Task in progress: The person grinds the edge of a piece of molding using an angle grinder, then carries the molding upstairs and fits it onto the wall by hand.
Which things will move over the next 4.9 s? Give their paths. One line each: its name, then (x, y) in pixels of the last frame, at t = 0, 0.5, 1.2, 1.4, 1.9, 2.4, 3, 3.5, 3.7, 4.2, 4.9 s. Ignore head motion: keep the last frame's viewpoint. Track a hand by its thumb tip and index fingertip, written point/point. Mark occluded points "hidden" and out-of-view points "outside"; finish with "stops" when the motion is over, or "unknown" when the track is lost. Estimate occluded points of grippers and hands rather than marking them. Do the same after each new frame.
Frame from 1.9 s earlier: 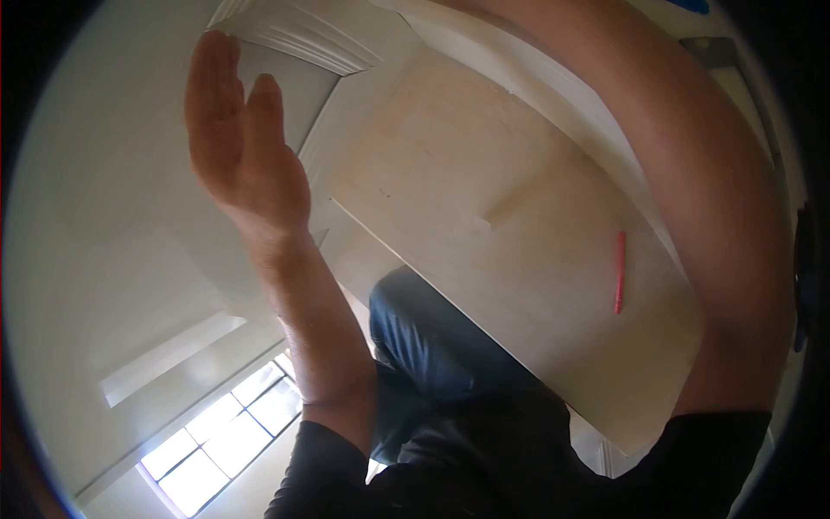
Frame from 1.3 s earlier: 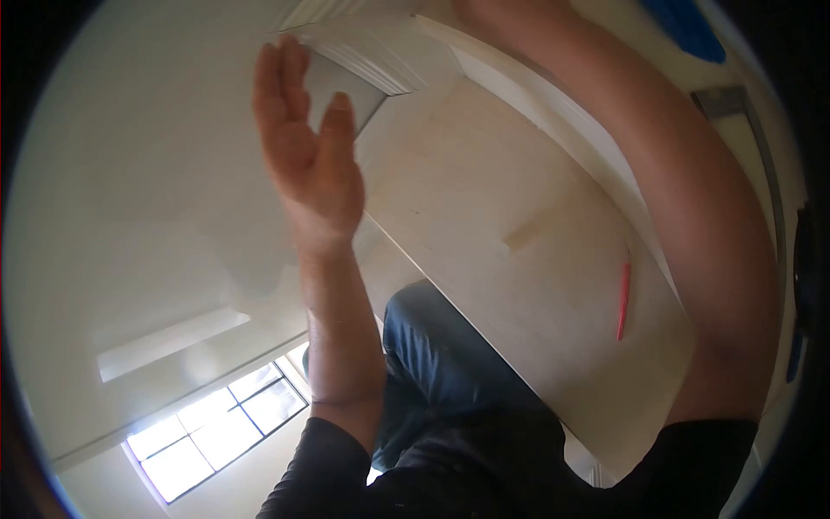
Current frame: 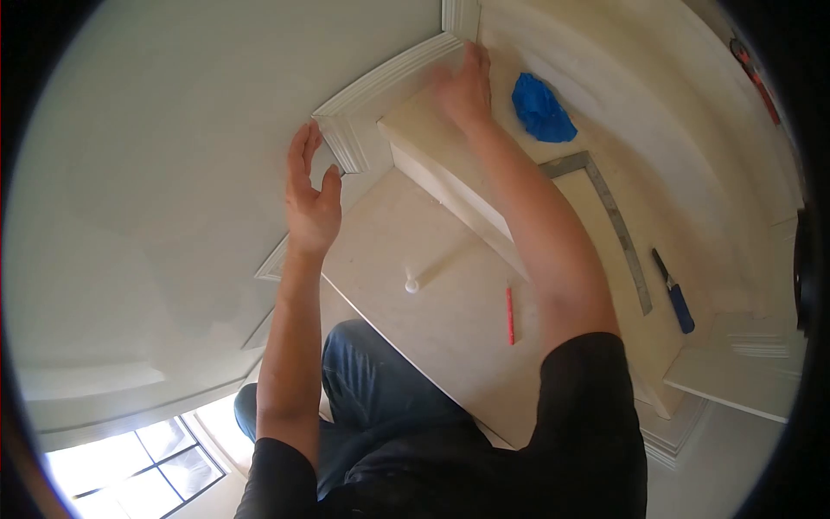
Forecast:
small thin shim stick: hidden hidden hidden (317, 132) (318, 126) (320, 121) hidden hidden hidden hidden (318, 158)
left hand: (329, 171)/(305, 128) (336, 168)/(311, 124) (336, 152)/(303, 117) (336, 136)/(308, 110) (334, 113)/(324, 111) (343, 113)/(325, 123) (341, 113)/(324, 113) (338, 113)/(321, 108) (335, 119)/(322, 113) (323, 139)/(311, 131) (330, 159)/(319, 119)
right hand: (444, 65)/(473, 40) (447, 56)/(467, 38) (452, 54)/(470, 41) (456, 52)/(470, 42) (462, 49)/(472, 43) (459, 42)/(466, 42) (441, 51)/(455, 60) (436, 43)/(453, 48) (404, 52)/(420, 62) (340, 106)/(347, 91) (350, 99)/(350, 92)

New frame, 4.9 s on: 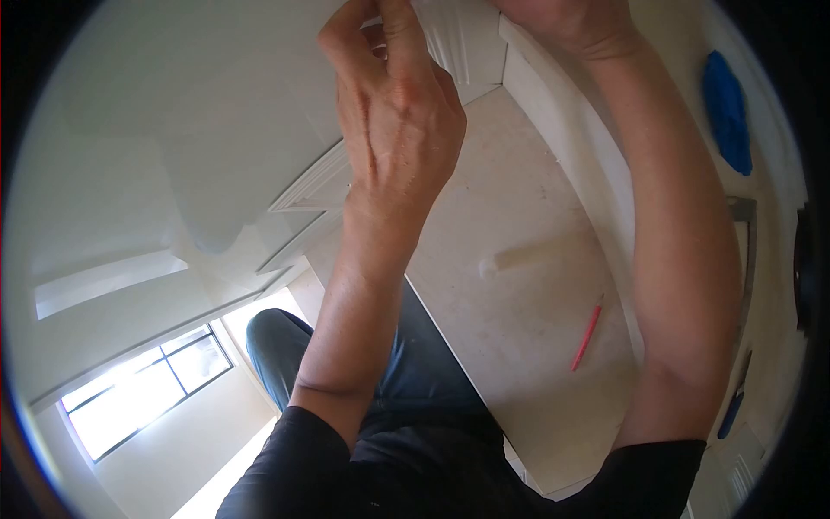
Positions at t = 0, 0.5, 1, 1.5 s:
left hand: (405, 53)/outside (397, 50)/outside (418, 62)/outside (440, 94)/(418, 4)

